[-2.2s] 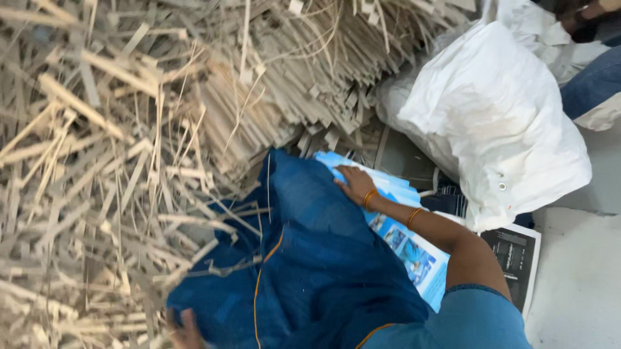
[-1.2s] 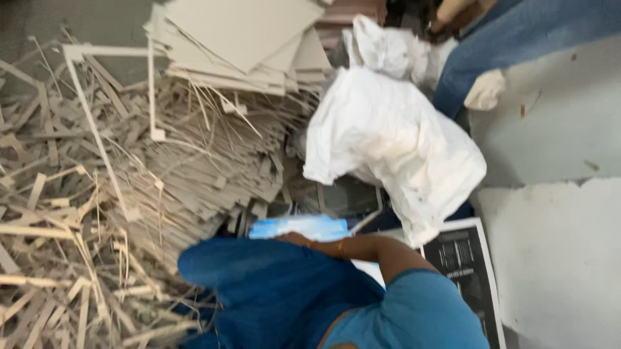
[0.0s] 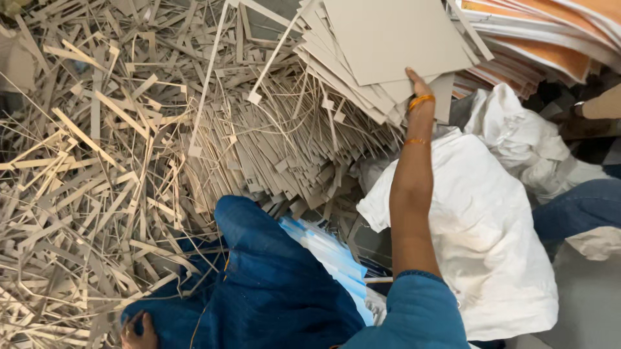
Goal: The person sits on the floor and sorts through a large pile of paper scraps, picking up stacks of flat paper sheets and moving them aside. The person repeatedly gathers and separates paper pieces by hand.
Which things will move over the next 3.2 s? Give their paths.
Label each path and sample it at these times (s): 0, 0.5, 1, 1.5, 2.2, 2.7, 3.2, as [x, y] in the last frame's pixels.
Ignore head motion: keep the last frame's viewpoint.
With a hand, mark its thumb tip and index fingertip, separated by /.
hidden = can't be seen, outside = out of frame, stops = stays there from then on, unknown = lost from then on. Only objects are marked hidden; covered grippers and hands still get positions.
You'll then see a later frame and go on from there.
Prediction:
stack of grey cardboard sheets: [383, 44] [368, 133] [349, 103] [248, 143] [253, 167] [257, 178] [248, 172]
bunch of cardboard offcut strips: hidden hidden hidden hidden [217, 73] [190, 119] outside
left hand: [148, 299]/[140, 297] [131, 279]/[130, 273] [169, 203]/[158, 187] [194, 210]/[124, 178] [196, 197]/[131, 193] [220, 208]/[186, 192] [184, 201]/[158, 193]
right hand: [403, 59]/[402, 66] [385, 169]/[387, 163] [361, 160]/[381, 141] [311, 164]/[310, 142] [311, 115]/[319, 67] [278, 32]/[288, 9] outside

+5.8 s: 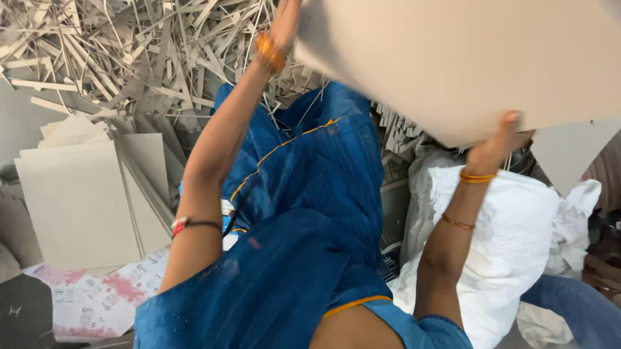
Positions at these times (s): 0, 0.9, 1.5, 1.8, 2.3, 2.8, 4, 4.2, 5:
stack of grey cardboard sheets: [456, 58] [403, 95] [397, 91] [370, 82] [380, 89] [326, 27] [72, 189] stops
few grey cardboard sheets: [572, 153] [572, 153] [572, 153] [572, 153] [572, 153] [572, 153] [572, 153] [572, 153] [569, 135]
left hand: [301, 5]/[304, 6] [307, 30]/[332, 26] [277, 37]/[273, 16] [233, 30]/[238, 16] [260, 63]/[266, 45] [272, 63]/[257, 63] [194, 246]/[160, 245] [142, 213]/[100, 208] [344, 136]/[344, 128]
right hand: [512, 110]/[533, 98] [537, 118]/[526, 85] [535, 93]/[533, 76] [516, 85]/[520, 74] [478, 102]/[471, 83] [433, 17]/[424, 23] [300, 103]/[299, 100] [358, 127]/[353, 124] [528, 137]/[525, 136]

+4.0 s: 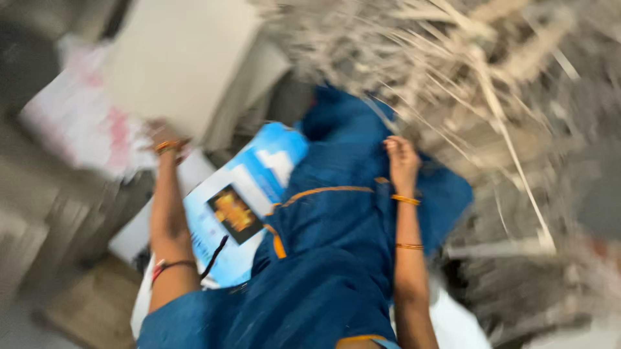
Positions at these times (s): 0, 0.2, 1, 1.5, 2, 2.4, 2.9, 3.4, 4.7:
few grey cardboard sheets: outside outside outside [524, 136] [463, 146] [458, 137] [471, 162] [472, 167] hidden
stack of grey cardboard sheets with offcut edges: hidden hidden hidden [506, 329] [498, 315] [497, 307] [514, 310] [490, 281] [398, 177]
left hand: [197, 154]/[172, 125] [187, 91]/[162, 54] [389, 195]/[393, 189] [427, 98]/[435, 106] [386, 116]/[383, 113] [382, 113]/[378, 111] [384, 139]/[374, 140] [386, 142]/[382, 139] [365, 163]/[371, 169]
right hand: [390, 143]/[389, 140] [408, 202]/[405, 196] [506, 328]/[503, 324] [418, 164]/[424, 158] [475, 333]/[471, 321] [494, 327]/[475, 315] [480, 324]/[470, 316] [427, 296]/[427, 290] [381, 255]/[378, 245]

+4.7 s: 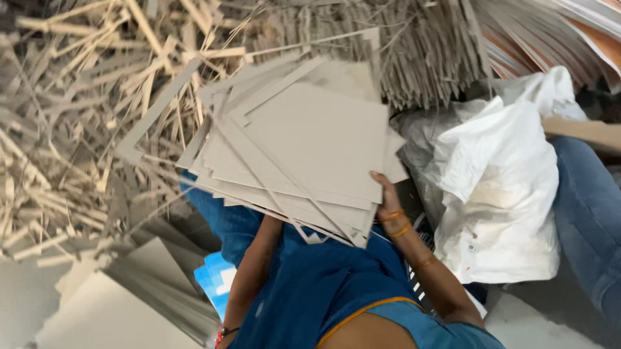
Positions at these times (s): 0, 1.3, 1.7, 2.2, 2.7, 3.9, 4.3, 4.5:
stack of grey cardboard sheets with offcut edges: [301, 145] [292, 130] [298, 127] [278, 58] [306, 97] [334, 63] [333, 77] [355, 54]
wide cardboard offcut strip: hidden hidden hidden hidden [289, 62] outside [409, 30] [146, 94]
left hand: [286, 167]/[295, 160] [262, 169]/[255, 163] [246, 156]/[258, 154] [229, 126]/[213, 112] [225, 147]/[217, 121] [273, 82]/[228, 53] [291, 88]/[259, 62] [296, 74]/[270, 48]
right hand: [378, 173]/[370, 171] [326, 68]/[332, 67] [322, 92]/[333, 83] [347, 46]/[358, 2] [378, 88]/[381, 52] [401, 70]/[408, 24] [326, 42]/outside [179, 129]/[151, 76]

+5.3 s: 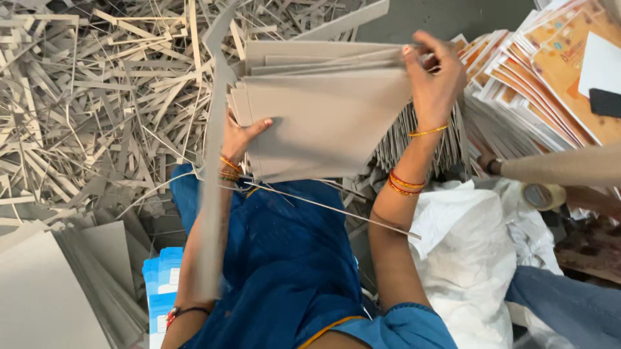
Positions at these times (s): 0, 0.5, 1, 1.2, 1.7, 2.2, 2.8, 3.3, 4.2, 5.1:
stack of grey cardboard sheets with offcut edges: [320, 111] [314, 123] [254, 127] [264, 130] [337, 123] [360, 124] [365, 127] [352, 130] [427, 80] [468, 110]
long angled cardboard offcut strip: [215, 136] [201, 136] [124, 133] [131, 136] [264, 153] [246, 85] hidden hidden hidden hidden
left hand: [271, 122]/[255, 104] [262, 135]/[247, 117] [207, 145]/[196, 126] [199, 153]/[199, 128] [270, 124]/[224, 63] [232, 17]/[229, 21] [336, 67]/[335, 11] [230, 70]/[291, 42] [303, 112]/[296, 52] unknown
right hand: [407, 52]/[416, 42] [458, 125]/[462, 103] [393, 282]/[400, 273] [446, 164]/[449, 147] [388, 150]/[397, 129] [408, 151]/[416, 140] [416, 159]/[424, 146] [399, 163]/[409, 152] [468, 150]/[455, 109] [472, 184]/[462, 149]

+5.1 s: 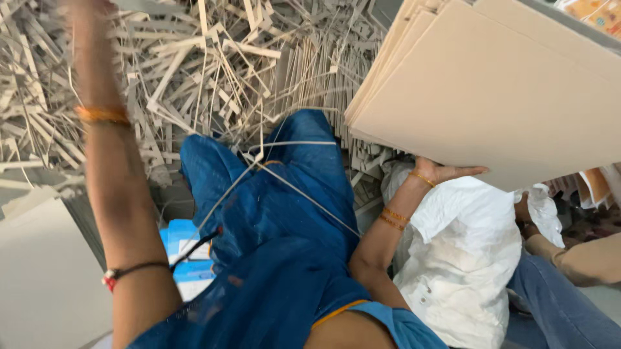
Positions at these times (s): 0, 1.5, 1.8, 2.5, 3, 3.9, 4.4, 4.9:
stack of grey cardboard sheets with offcut edges: [490, 92] [358, 140] [340, 130] [315, 133] [305, 130] [300, 146] [296, 151] [301, 141]
right hand: [485, 171]/[478, 133] [481, 129]/[525, 77] [442, 132]/[465, 110] [435, 135]/[425, 123] [430, 114]/[418, 104] [421, 158]/[418, 147] [411, 166]/[414, 154] [452, 131]/[456, 132]

